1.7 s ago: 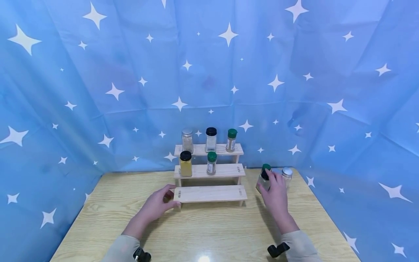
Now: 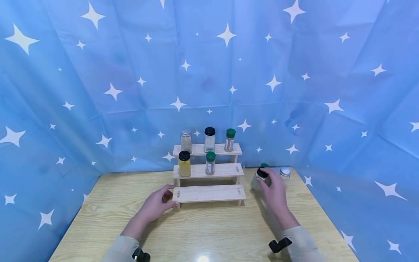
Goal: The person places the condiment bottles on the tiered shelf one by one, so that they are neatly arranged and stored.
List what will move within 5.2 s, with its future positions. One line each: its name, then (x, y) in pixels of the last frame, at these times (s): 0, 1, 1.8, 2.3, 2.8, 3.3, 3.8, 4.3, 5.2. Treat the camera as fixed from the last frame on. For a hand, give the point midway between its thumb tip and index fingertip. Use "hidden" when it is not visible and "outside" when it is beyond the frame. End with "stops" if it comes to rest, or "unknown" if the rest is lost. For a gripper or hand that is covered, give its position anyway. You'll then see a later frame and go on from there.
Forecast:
black-capped jar of pale green spice: (259, 180) (239, 165) (231, 162) stops
right hand: (264, 175) (244, 160) (236, 157) (236, 157) (243, 156) (268, 165) (285, 169) (287, 171) (293, 175)

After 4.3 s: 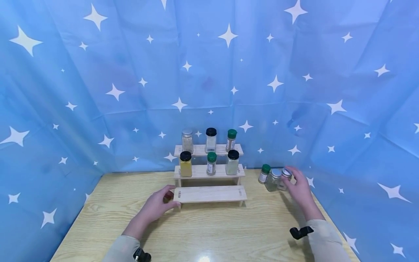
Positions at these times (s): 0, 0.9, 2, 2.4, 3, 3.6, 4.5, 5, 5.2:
silver-capped jar of beige spice: (284, 179) (288, 183) (231, 187) (213, 189) (197, 188) (187, 190) stops
right hand: (289, 172) (294, 176) (234, 180) (215, 182) (199, 182) (188, 183) (187, 182) (220, 187) (242, 184)

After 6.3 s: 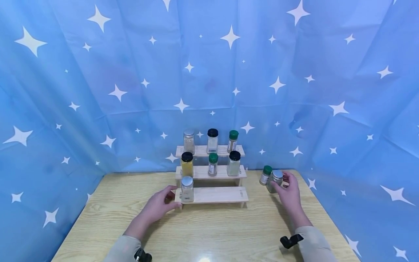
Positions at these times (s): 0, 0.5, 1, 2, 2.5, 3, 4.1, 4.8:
silver-capped jar of dark herbs: (275, 181) (275, 181) (272, 186) (234, 186) (222, 188) (213, 188) stops
right hand: (283, 176) (282, 176) (280, 180) (240, 180) (227, 181) (218, 182) (230, 185) (277, 171)

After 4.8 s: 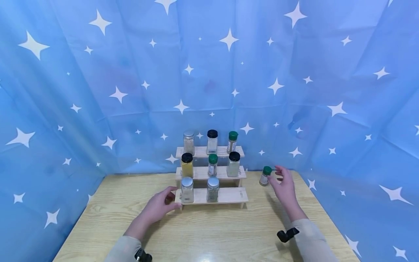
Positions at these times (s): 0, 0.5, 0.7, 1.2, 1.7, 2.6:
small green-capped spice bottle: (265, 176) (266, 176) (265, 176) (262, 181) (252, 183) (234, 188)
right hand: (277, 171) (272, 171) (272, 171) (268, 177) (258, 178) (239, 185)

